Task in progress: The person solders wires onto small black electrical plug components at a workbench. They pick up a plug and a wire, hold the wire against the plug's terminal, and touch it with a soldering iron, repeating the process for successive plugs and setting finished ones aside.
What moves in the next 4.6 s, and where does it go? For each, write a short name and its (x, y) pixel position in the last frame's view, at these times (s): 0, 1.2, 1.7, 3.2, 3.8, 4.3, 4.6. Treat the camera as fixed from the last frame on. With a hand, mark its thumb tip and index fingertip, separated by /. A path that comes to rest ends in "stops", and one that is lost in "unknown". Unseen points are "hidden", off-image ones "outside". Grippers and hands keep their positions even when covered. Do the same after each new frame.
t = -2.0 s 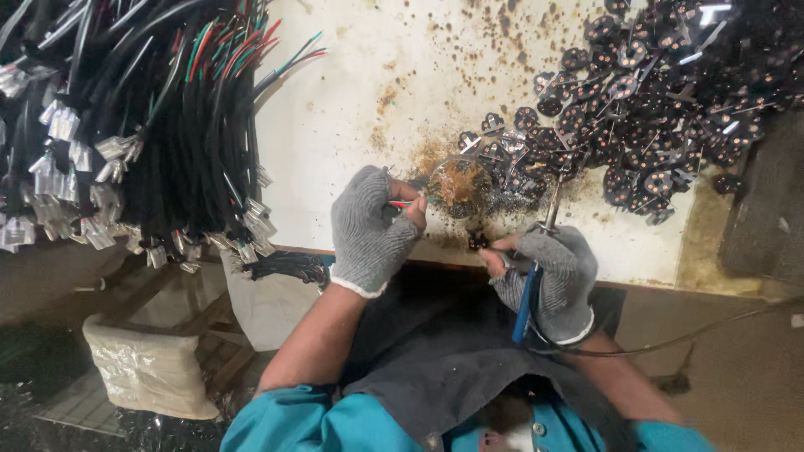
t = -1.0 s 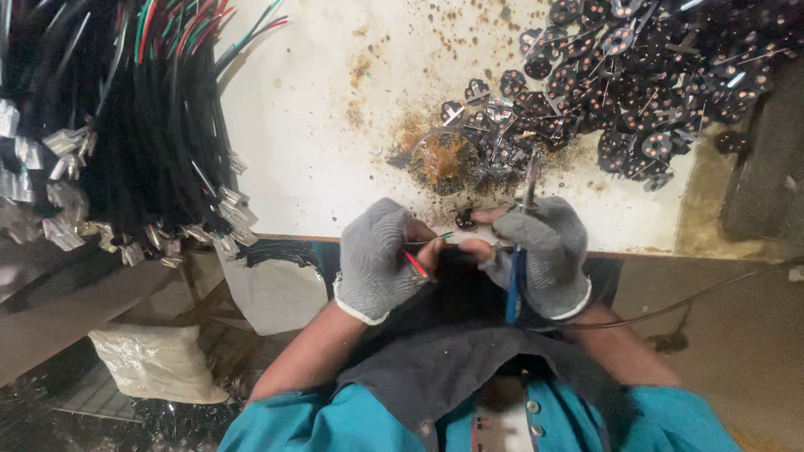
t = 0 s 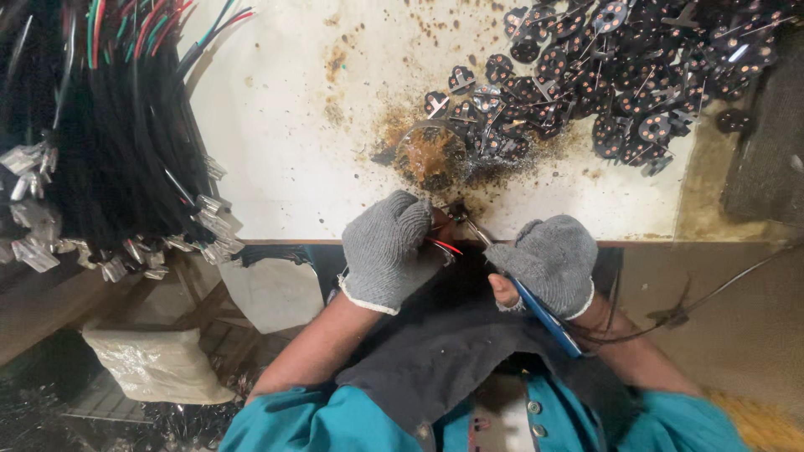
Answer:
blue-handled soldering iron: (513, 276) (518, 282) (512, 284) (509, 285) (515, 279) (512, 281) (538, 266)
right hand: (491, 278)/(490, 257) (499, 280)/(493, 260) (495, 280)/(488, 260) (488, 264)/(505, 280) (497, 265)/(508, 255) (491, 267)/(499, 248) (505, 273)/(513, 245)

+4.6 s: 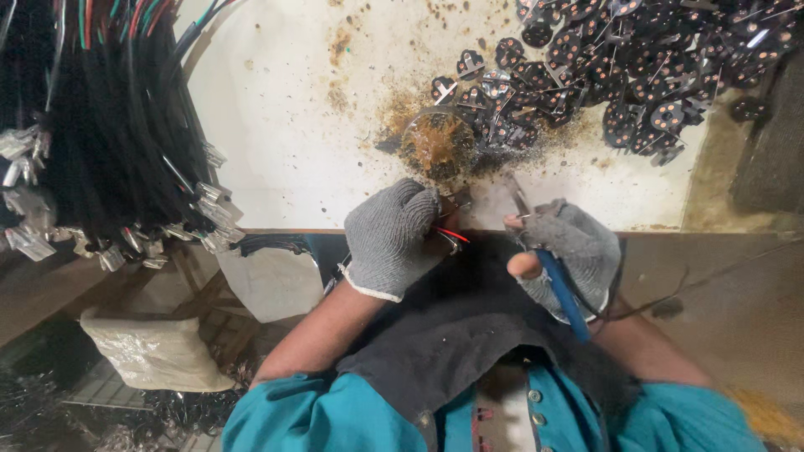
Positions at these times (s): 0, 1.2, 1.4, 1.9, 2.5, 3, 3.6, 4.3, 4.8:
blue-handled soldering iron: (544, 255) (523, 220) (535, 230) (508, 259) (546, 249) (552, 238) (558, 247) (553, 242) (547, 249)
black cable with red and green wires: (447, 234) (451, 231) (449, 231) (442, 222) (460, 246) (465, 233) (473, 240) (465, 237) (459, 251)
small round black plug: (461, 197) (461, 197) (459, 199) (459, 198) (483, 216) (468, 197) (474, 200) (468, 200) (449, 201)
left hand: (450, 228)/(443, 215) (453, 230)/(444, 215) (451, 231)/(443, 210) (454, 228)/(439, 209) (466, 261)/(461, 254) (458, 244)/(450, 240) (467, 250)/(458, 247) (465, 253)/(461, 246) (459, 252)/(440, 253)
right hand: (511, 262)/(519, 234) (479, 211)/(478, 196) (476, 234)/(479, 207) (461, 236)/(459, 222) (477, 246)/(485, 242) (476, 250)/(491, 234) (484, 248)/(495, 238) (479, 240)/(488, 236) (479, 247)/(483, 243)

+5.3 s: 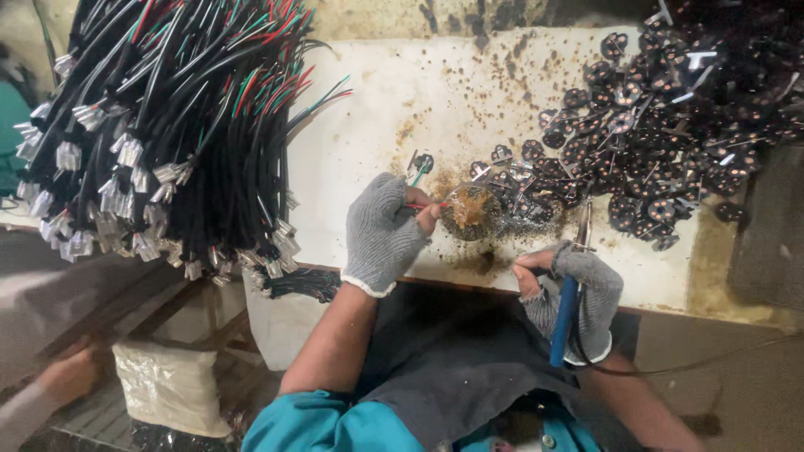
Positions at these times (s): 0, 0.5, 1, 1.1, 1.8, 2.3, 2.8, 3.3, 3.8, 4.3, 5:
blue-handled soldering iron: (570, 282) (570, 284) (568, 289) (559, 295) (538, 291) (533, 290) (532, 292) (548, 330) (530, 340) (522, 336) (533, 339)
black cable with red and green wires: (413, 203) (418, 201) (421, 266) (438, 286) (474, 270) (481, 273) (481, 272) (479, 268) stops
small round black plug: (422, 163) (424, 164) (448, 234) (465, 252) (488, 265) stops
left hand: (438, 210)/(425, 208) (441, 205)/(426, 205) (440, 271)/(423, 268) (449, 306)/(436, 296) (473, 289)/(468, 275) (475, 280)/(470, 272) (482, 274)/(471, 274) (476, 275)/(473, 272) (478, 275)/(471, 271) (479, 274)/(473, 269) (479, 284)/(469, 273)
right hand: (516, 265)/(533, 263) (518, 265)/(529, 263) (510, 272)/(529, 265) (504, 286)/(519, 267) (499, 274)/(509, 274) (500, 282)/(506, 266) (498, 284)/(509, 276) (506, 343)/(518, 296) (515, 329)/(515, 323) (514, 340)/(511, 326) (511, 336)/(513, 324)

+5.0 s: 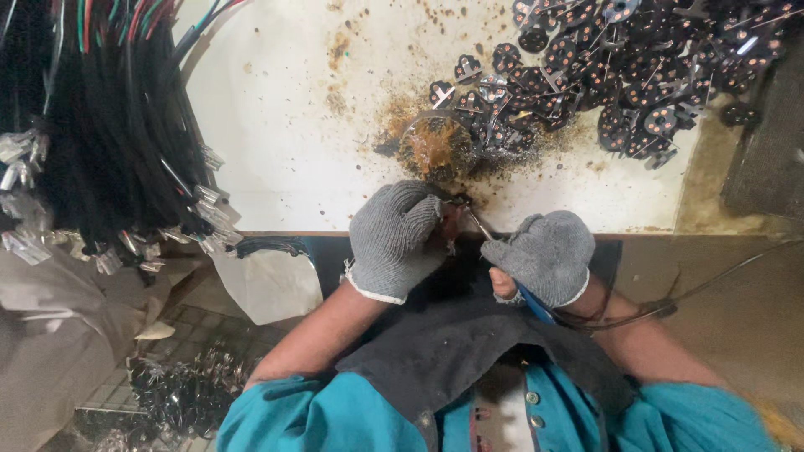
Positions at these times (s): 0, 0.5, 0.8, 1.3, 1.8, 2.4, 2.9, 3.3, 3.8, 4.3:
blue-handled soldering iron: (513, 271) (505, 269) (515, 272) (510, 276) (513, 276) (522, 230) (515, 232) (528, 241) (579, 185) (582, 197)
black cable with red and green wires: (447, 207) (446, 207) (448, 208) (447, 206) (448, 207) (448, 210) (446, 213) (375, 170) hidden hidden
small round black plug: (461, 201) (460, 201) (460, 201) (460, 200) (461, 200) (460, 200) (461, 200) (436, 86) hidden hidden
left hand: (452, 225)/(440, 215) (452, 220)/(441, 214) (450, 218)/(441, 214) (451, 222)/(438, 220) (451, 216)/(439, 217) (446, 222)/(445, 207) (436, 230)/(438, 209) (341, 205)/(318, 201) (461, 264)/(448, 254) (456, 253)/(439, 246)
right hand: (490, 271)/(491, 259) (486, 276)/(489, 274) (497, 275)/(492, 258) (497, 282)/(487, 265) (499, 280)/(494, 275) (484, 229)/(474, 211) (477, 217)/(469, 204) (489, 224)/(483, 210) (519, 172)/(565, 149) (529, 172)/(558, 164)

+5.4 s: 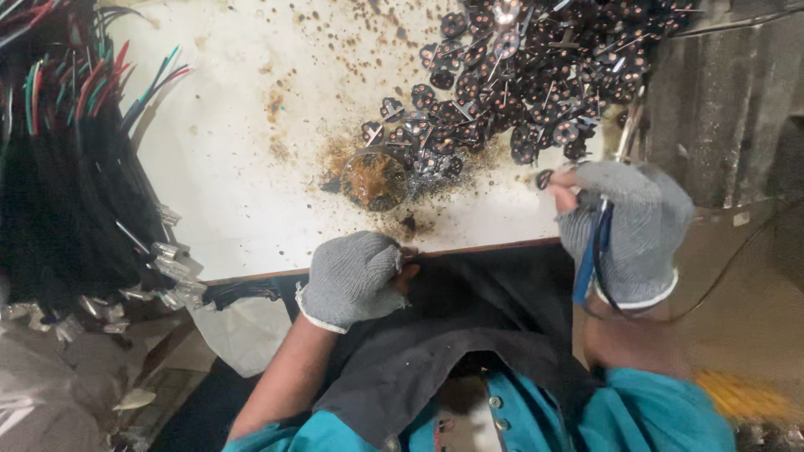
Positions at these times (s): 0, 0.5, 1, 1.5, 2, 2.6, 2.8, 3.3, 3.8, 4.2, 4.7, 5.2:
blue-handled soldering iron: (605, 207) (484, 276) (474, 218) (485, 241) (489, 253) (465, 242) (467, 233) (472, 247) (476, 272) (502, 256) (508, 247) (491, 252)
small round black plug: (544, 180) (417, 260) (399, 252) (392, 273) (400, 282) (412, 227) stops
black cable with red and green wires: hidden hidden hidden hidden hidden hidden hidden (209, 276) (425, 277) (408, 270) (400, 272) (404, 266)
left hand: (412, 274)/(404, 259) (410, 281)/(409, 257) (395, 279)/(395, 264) (381, 289)/(385, 280) (401, 292)/(397, 285) (390, 288)/(382, 274) (195, 230)/(187, 244) (208, 257)/(192, 262) (409, 317)/(389, 270) (412, 285)/(401, 267) (405, 272)/(400, 271) (411, 264)/(404, 264)
right hand: (541, 187)/(555, 184) (453, 261)/(445, 265) (438, 214)/(427, 203) (449, 233)/(434, 219) (443, 239)/(434, 229) (414, 242)/(441, 226) (415, 232)/(437, 224) (414, 242)/(437, 234) (422, 277)/(425, 271) (439, 270)/(440, 262) (443, 258)/(440, 250) (428, 262)/(433, 254)

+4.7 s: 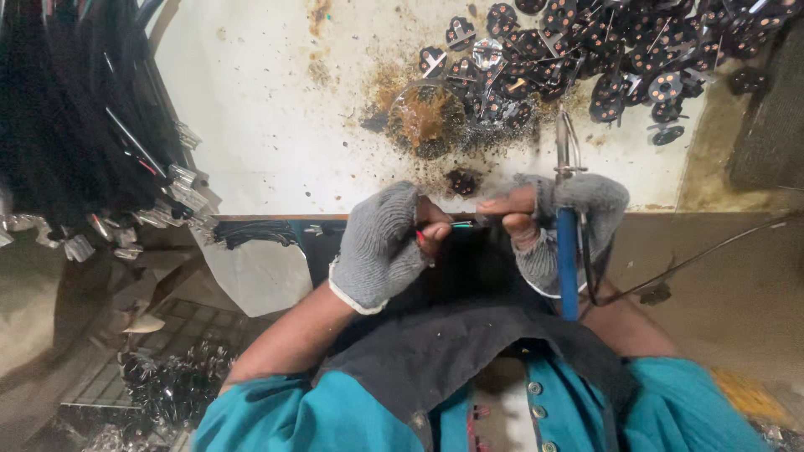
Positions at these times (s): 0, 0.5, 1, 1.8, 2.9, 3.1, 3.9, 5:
blue-handled soldering iron: (565, 216) (542, 220) (541, 217) (535, 214) (520, 204) (520, 203) (535, 237) (504, 254)
black cable with red and green wires: (440, 229) (442, 223) (443, 227) (438, 228) (357, 130) (359, 129) (437, 204) (445, 206)
left hand: (445, 230)/(440, 228) (453, 222)/(445, 221) (454, 240)/(444, 227) (449, 236)/(441, 230) (387, 130)/(367, 136) (388, 129)/(370, 133) (436, 215)/(438, 200) (443, 220)/(429, 201)
right hand: (487, 219)/(485, 211) (468, 222)/(475, 215) (476, 226)/(478, 219) (463, 227)/(469, 210) (464, 194)/(492, 184) (466, 191)/(486, 188) (499, 267)/(506, 213) (487, 258)/(497, 262)

